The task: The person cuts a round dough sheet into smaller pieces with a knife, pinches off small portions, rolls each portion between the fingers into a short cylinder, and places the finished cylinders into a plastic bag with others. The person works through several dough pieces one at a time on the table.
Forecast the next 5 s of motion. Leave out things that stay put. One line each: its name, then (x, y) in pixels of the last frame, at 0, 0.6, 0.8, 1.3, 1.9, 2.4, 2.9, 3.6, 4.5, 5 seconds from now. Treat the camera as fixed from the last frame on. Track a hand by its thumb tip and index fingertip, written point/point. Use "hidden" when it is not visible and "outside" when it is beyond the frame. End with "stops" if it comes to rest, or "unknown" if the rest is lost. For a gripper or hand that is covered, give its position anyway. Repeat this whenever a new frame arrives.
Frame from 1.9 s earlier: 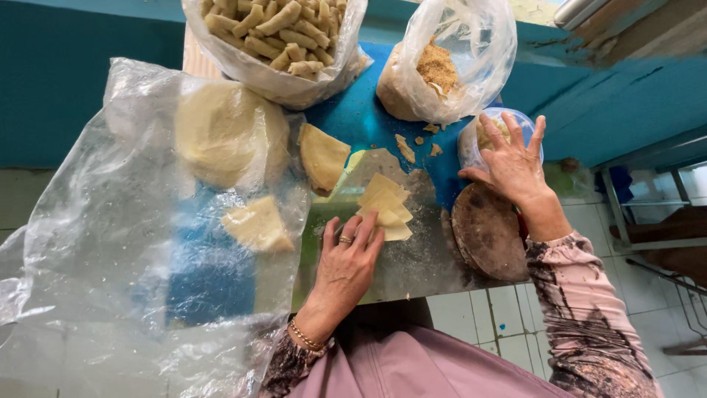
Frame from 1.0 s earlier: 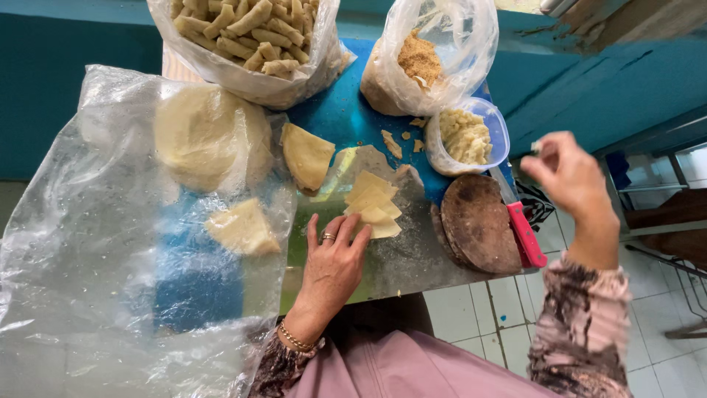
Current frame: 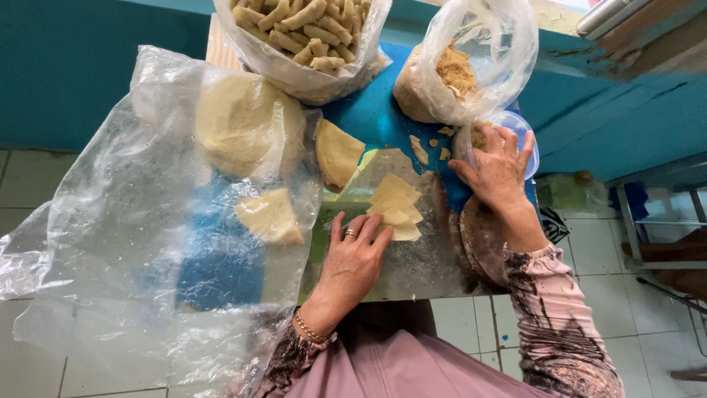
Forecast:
small white plastic spoon: hidden hidden hidden hidden hidden hidden hidden hidden (457, 89) (467, 139)
left hand: (376, 249)/(386, 228) (376, 250)/(384, 228) (376, 250)/(384, 228) (376, 249)/(383, 228) (377, 250)/(384, 229) (376, 250)/(383, 229) (376, 249)/(383, 229) (375, 250)/(382, 232) (388, 250)/(389, 241) (371, 248)/(370, 232)
right hand: (450, 166)/(470, 152) (430, 212)/(393, 193) (424, 180)/(393, 163) (407, 242)/(392, 214) (424, 232)/(400, 209) (430, 226)/(396, 201) (426, 193)/(398, 170) (481, 86)/(481, 84) (466, 73)/(455, 72) (497, 144)/(486, 137)

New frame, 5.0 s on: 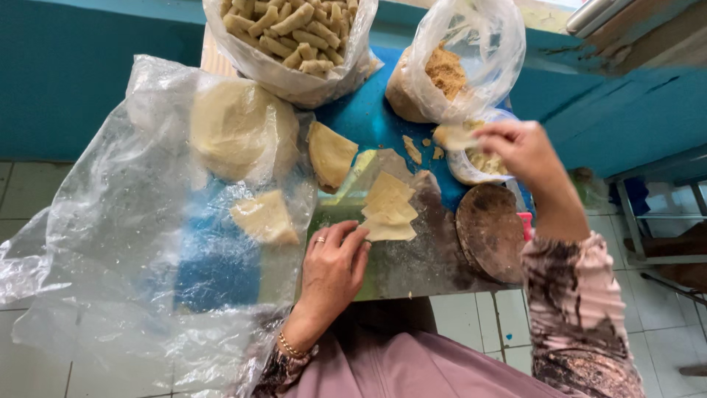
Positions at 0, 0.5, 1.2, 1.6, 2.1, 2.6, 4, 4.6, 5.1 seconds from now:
small white plastic spoon: (458, 137) (452, 75) (426, 185) (402, 222) (405, 224) (455, 144) (457, 93) stops
left hand: (365, 246)/(364, 231) (362, 250)/(360, 235) (368, 248)/(368, 233) (385, 249)/(392, 228) (384, 250)/(391, 228) (363, 240)/(360, 222) (380, 231)/(376, 230) (385, 268)/(387, 253) (381, 256)/(382, 254)
right hand: (487, 141)/(477, 135) (463, 67)/(458, 66) (451, 181)/(445, 174) (427, 231)/(419, 217) (433, 234)/(419, 216) (482, 143)/(474, 133) (413, 232)/(414, 225) (401, 268)/(405, 244) (395, 258)/(395, 251)

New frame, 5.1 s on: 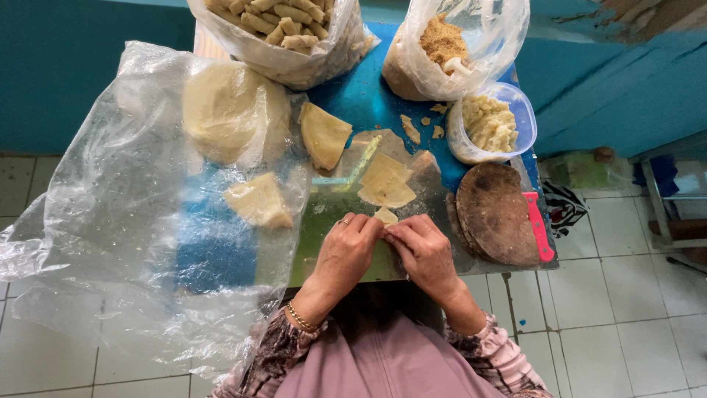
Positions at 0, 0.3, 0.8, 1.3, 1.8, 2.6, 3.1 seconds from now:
thin wedge-shaped dough wrapper: (386, 219) (384, 229) (384, 229) (386, 233) (387, 234) (381, 232) (382, 229)
right hand: (390, 239)/(390, 232) (389, 247)/(392, 242) (389, 243)/(392, 235) (476, 141)/(483, 136) (471, 158)/(477, 150) (389, 239)/(390, 235) (387, 235)/(389, 228)

